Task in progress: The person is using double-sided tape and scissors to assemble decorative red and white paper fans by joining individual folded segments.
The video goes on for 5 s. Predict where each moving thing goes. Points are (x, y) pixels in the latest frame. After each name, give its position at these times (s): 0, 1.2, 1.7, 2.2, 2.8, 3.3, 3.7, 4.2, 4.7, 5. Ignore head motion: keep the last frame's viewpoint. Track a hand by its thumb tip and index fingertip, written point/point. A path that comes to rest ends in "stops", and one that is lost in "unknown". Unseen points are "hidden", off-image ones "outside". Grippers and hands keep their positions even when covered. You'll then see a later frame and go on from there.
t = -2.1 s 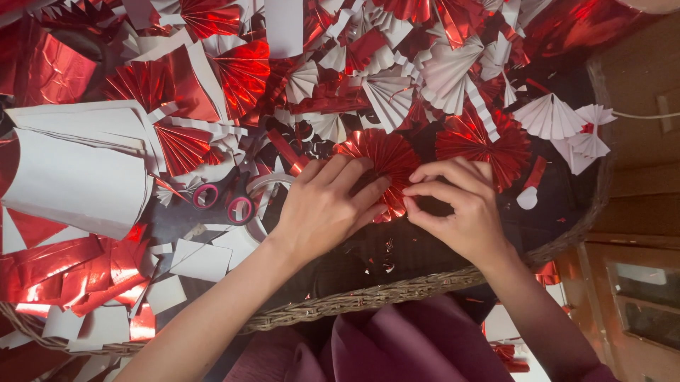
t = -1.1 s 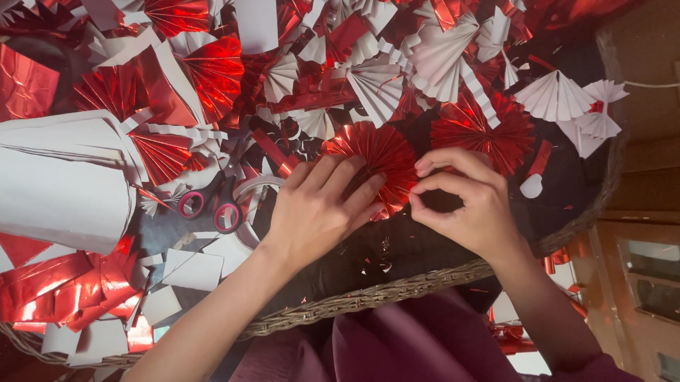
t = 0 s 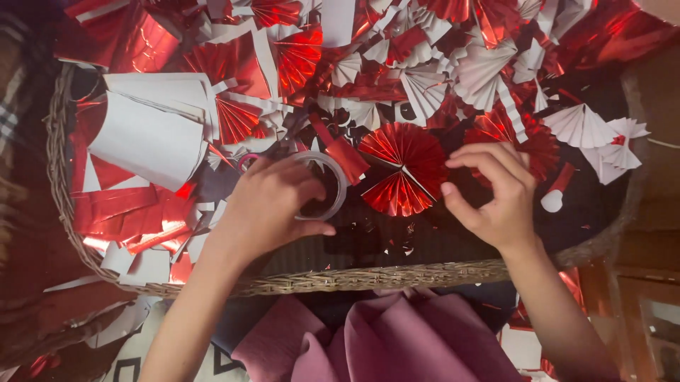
white double-sided tape roll: (312, 186) (374, 132) (380, 124) (371, 127) (385, 136) (385, 132) (362, 128) (364, 143) (377, 164) (385, 170)
left hand: (331, 232)/(319, 199) (348, 129)/(345, 118) (357, 130)/(345, 82) (328, 116)/(333, 84) (337, 144)/(338, 125) (347, 149)/(349, 135) (356, 142)/(343, 151) (383, 161)/(367, 137) (373, 168)/(366, 155) (374, 166)/(373, 157)
right hand: (441, 180)/(447, 168) (407, 135)/(403, 89) (414, 150)/(428, 111) (399, 143)/(420, 143) (384, 133)/(411, 129) (386, 122)/(412, 116) (384, 182)/(402, 131) (406, 149)/(410, 125) (396, 171)/(415, 162) (393, 173)/(414, 165)

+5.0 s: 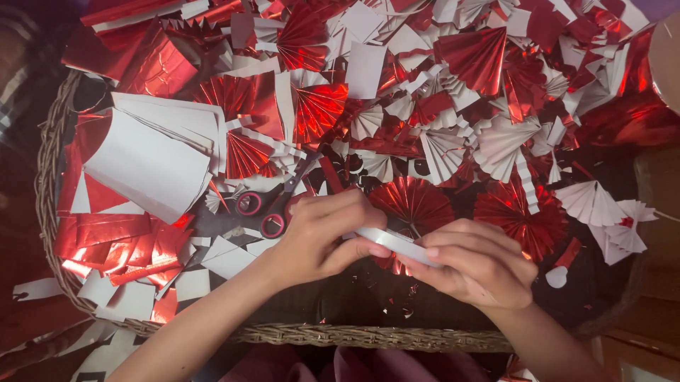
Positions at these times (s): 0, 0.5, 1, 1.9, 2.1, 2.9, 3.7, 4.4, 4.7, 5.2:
white double-sided tape roll: (397, 245) (401, 245) (402, 247) (400, 246) (399, 246) (400, 249) (402, 250) (387, 244) (381, 244) (388, 252)
left hand: (389, 249)/(387, 233) (390, 250)/(393, 230) (391, 249)/(392, 229) (391, 248)/(395, 227) (384, 251)/(380, 232) (383, 252)/(380, 233) (384, 255)/(382, 231) (373, 233)/(372, 215) (372, 235)/(371, 215) (368, 231)/(369, 215)
right hand: (407, 255)/(431, 252) (407, 259)/(428, 252) (406, 251)/(424, 248) (408, 253)/(426, 252) (402, 254)/(429, 248) (404, 260)/(437, 258) (404, 252)/(426, 247) (411, 265)/(410, 238) (415, 249)/(415, 247) (445, 227)/(433, 250)

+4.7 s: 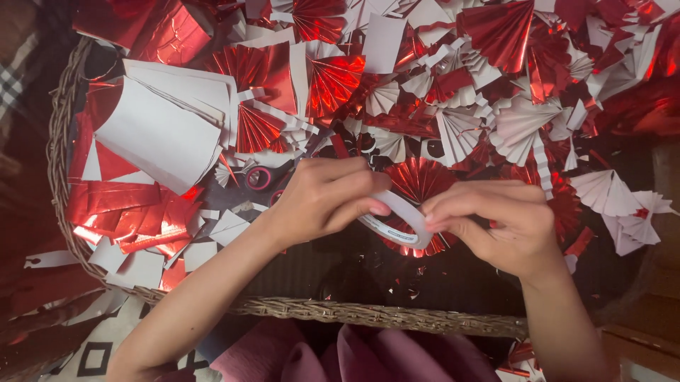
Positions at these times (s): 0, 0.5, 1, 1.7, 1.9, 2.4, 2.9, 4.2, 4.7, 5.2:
white double-sided tape roll: (394, 219) (401, 226) (391, 249) (327, 263) (320, 283) (340, 282) (349, 241) (381, 244) (380, 237) (367, 265)
left hand: (385, 208)/(384, 190) (381, 203)/(382, 190) (368, 205)/(376, 184) (297, 224)/(294, 211) (296, 240)/(296, 222) (314, 242)/(319, 224) (314, 200)/(325, 208) (351, 221)/(349, 221) (339, 212)/(350, 194) (372, 236)/(326, 231)
right hand: (429, 224)/(429, 222) (461, 202)/(448, 224) (465, 229)/(457, 232) (376, 222)/(391, 227) (355, 242)/(352, 227) (349, 239)/(347, 235) (346, 268)/(370, 247) (388, 264)/(407, 249) (395, 242)/(411, 233) (367, 273)/(386, 264)

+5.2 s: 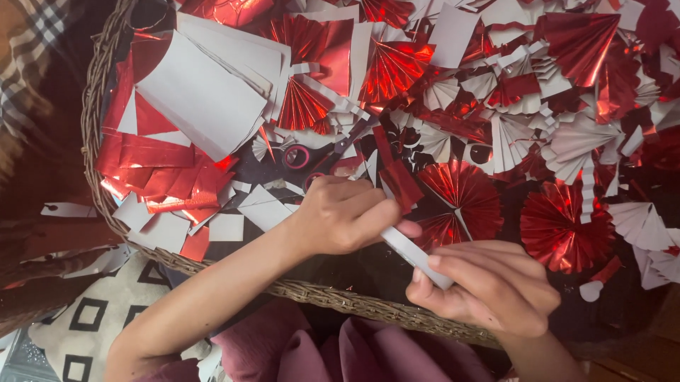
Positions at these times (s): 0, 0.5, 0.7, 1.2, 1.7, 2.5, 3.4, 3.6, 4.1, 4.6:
white double-sided tape roll: (414, 256) (417, 260) (417, 259) (407, 255) (402, 246) (406, 258) (401, 244) (397, 223) (381, 189) (390, 220)
left hand: (421, 227)/(373, 216) (423, 230)/(379, 217) (424, 232)/(378, 216) (418, 221)/(374, 211) (414, 207)/(364, 205) (417, 227)/(363, 219) (403, 205)/(362, 202) (384, 179)/(372, 185) (377, 149)/(372, 156) (386, 209)/(340, 188)
right hand: (415, 264)/(436, 257) (419, 263)/(433, 251) (418, 264)/(438, 260) (432, 274)/(421, 247) (400, 277)/(437, 240) (410, 264)/(425, 245) (452, 226)/(449, 256) (476, 213)/(471, 243) (481, 222)/(475, 253) (439, 204)/(437, 228)

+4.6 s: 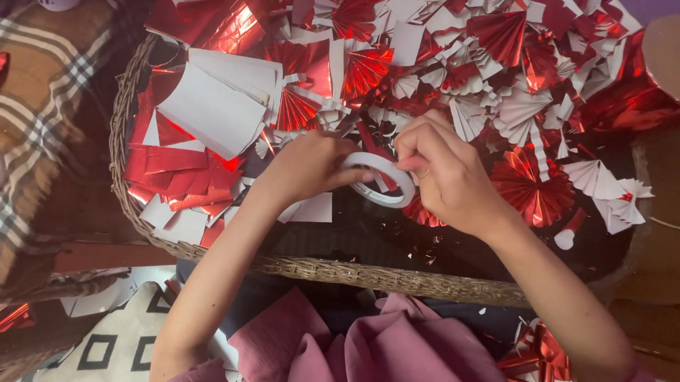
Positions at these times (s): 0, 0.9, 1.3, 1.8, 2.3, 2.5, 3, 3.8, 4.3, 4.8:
white double-sided tape roll: (377, 179) (379, 193) (385, 210) (382, 211) (384, 213) (384, 213) (385, 204) (387, 204) (385, 210) (384, 211)
scissors with black and pink handles: (333, 134) (333, 134) (333, 134) hidden hidden hidden (323, 151) (317, 145) (341, 180) (339, 182)
left hand: (374, 179)/(334, 170) (395, 168)/(390, 169) (410, 190)/(408, 189) (409, 176)/(416, 177) (399, 156)/(400, 162) (400, 153)/(397, 161) (300, 175)/(292, 159) (287, 156)/(285, 141) (303, 196)/(324, 168) (304, 187)/(313, 174)
right hand: (409, 148)/(410, 164) (395, 200)/(408, 180) (387, 195)/(409, 181) (382, 203)/(402, 176) (378, 207)/(398, 179) (379, 209)/(391, 174) (381, 200)/(393, 157) (387, 195)/(396, 158) (383, 201)/(392, 166) (383, 201)/(391, 168)

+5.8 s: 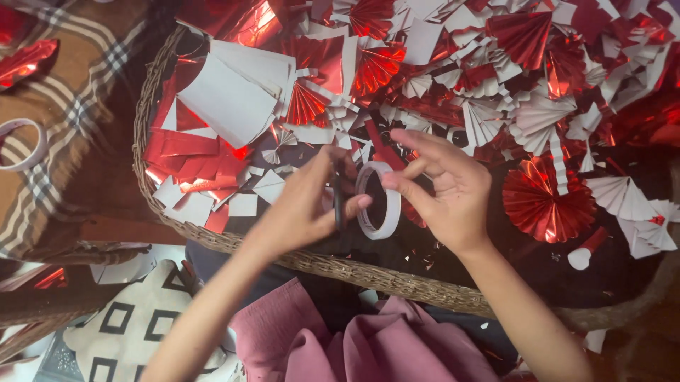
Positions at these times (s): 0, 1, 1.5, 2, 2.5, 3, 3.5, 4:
white double-sided tape roll: (378, 201) (363, 209) (362, 211) (361, 208) (362, 199) (340, 194) (307, 203) (303, 193)
scissors with black and pink handles: (338, 191) (314, 189) (348, 172) (344, 165) (332, 157) (300, 152) (264, 165) (277, 166)
left hand: (368, 201)/(351, 172) (369, 192)/(341, 168) (375, 173)/(371, 155) (368, 178)/(360, 160) (371, 165)/(360, 155) (343, 165)/(329, 154) (313, 168)/(296, 158) (320, 170)/(302, 160)
right hand: (386, 178)/(401, 138) (372, 183)/(376, 116) (371, 185)/(376, 115) (371, 184)/(377, 116) (388, 178)/(386, 124) (377, 156)/(373, 153) (359, 179)/(363, 182) (360, 181)/(359, 183)

